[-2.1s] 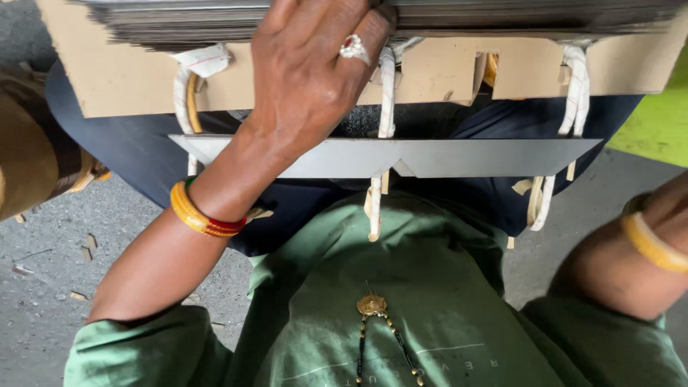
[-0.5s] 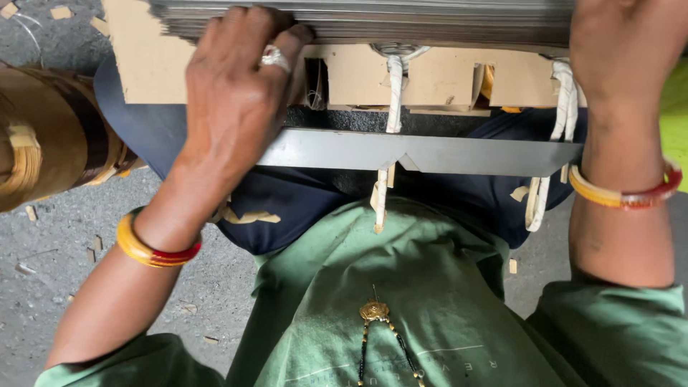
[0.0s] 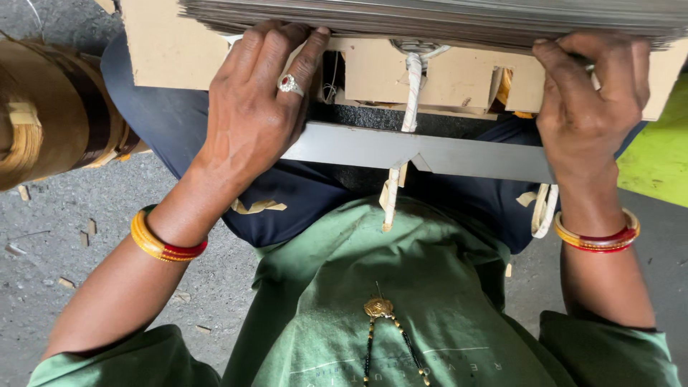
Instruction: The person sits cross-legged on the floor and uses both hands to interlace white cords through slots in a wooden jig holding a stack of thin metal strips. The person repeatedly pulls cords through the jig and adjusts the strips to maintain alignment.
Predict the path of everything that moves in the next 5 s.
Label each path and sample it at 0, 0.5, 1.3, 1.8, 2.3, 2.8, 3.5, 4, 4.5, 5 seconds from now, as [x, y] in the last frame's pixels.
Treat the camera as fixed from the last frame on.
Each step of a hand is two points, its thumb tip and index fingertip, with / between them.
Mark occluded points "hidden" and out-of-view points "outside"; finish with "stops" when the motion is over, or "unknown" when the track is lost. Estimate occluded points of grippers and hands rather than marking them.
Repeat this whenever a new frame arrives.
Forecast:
thin grey notched metal strip: [411, 151] [411, 151] [411, 151] [411, 151] [412, 146] [420, 161] [288, 127] [336, 87] [319, 118] [339, 131]
left hand: [297, 73]/[316, 29] [294, 76]/[315, 33] [301, 60]/[307, 42] [308, 70]/[313, 50] [404, 170]/[395, 122] [387, 164]/[395, 146] [327, 108]/[325, 98] [270, 120]/[273, 109] [280, 131]/[279, 118] [308, 144]/[306, 130]
right hand: [553, 76]/[542, 59] [545, 74]/[541, 87] [555, 73]/[549, 81] [552, 71]/[542, 71] [426, 167]/[440, 130] [434, 167]/[450, 151] [619, 104]/[666, 69] [516, 113]/[573, 66] [513, 136]/[545, 69] [515, 125]/[569, 61]

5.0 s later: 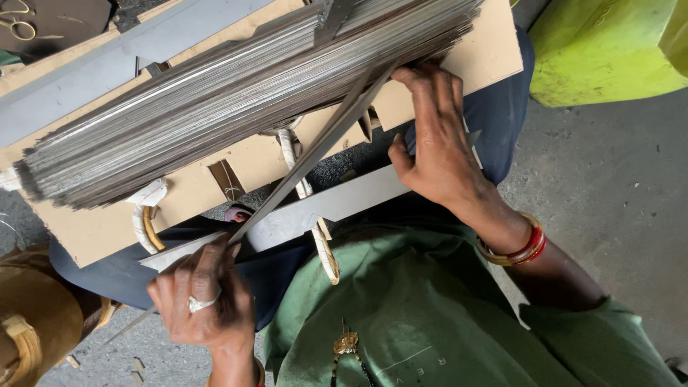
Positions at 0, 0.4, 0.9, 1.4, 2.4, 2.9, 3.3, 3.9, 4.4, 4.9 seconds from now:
thin grey notched metal strip: [258, 217] [273, 178] [289, 149] [295, 147] [309, 147] [314, 135] [283, 128] [289, 123] hidden hidden
left hand: [236, 243]/[223, 237] [255, 194]/[254, 181] [265, 175]/[263, 164] [277, 181]/[274, 160] [292, 158]/[292, 143] [286, 161]/[293, 134] [256, 148]/[251, 143] [263, 143]/[252, 128] [256, 136]/[244, 119] [256, 135]/[240, 111]
right hand: [406, 133]/[405, 71] [469, 85]/[484, 57] [456, 34]/[465, 37] [458, 41]/[464, 42] [454, 40]/[456, 36] [455, 38]/[462, 41] [450, 61]/[449, 58] [467, 57]/[465, 63] [446, 56]/[440, 33] [441, 30]/[428, 35]

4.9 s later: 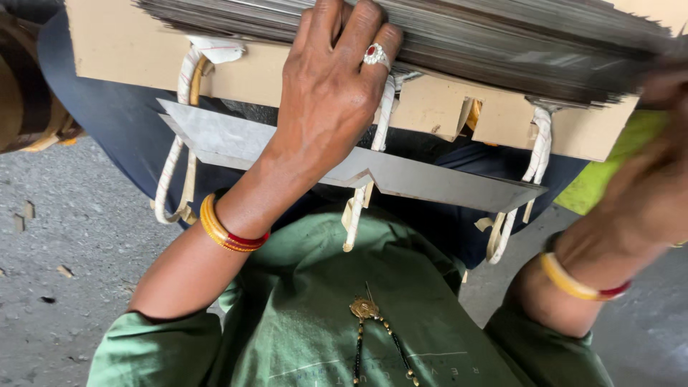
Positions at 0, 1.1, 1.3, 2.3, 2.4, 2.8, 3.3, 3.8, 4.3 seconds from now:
thin grey notched metal strip: [365, 163] [365, 163] [365, 163] [365, 163] [365, 163] [365, 163] [365, 163] [367, 162] [378, 153]
left hand: [373, 63]/[386, 28] [375, 59]/[384, 35] [367, 56]/[382, 31] [267, 74]/[271, 58] [267, 71]/[268, 57] [261, 64]/[263, 52] [262, 60]/[267, 47] [355, 194]/[345, 138] [354, 188]/[343, 143]
right hand: [629, 87]/[606, 83] [613, 69]/[636, 56] [574, 16]/outside [535, 113]/[526, 101] [533, 112]/[525, 104] [528, 117]/[520, 106] [523, 109]/[512, 101] [376, 193]/[391, 144] [395, 180]/[406, 145]

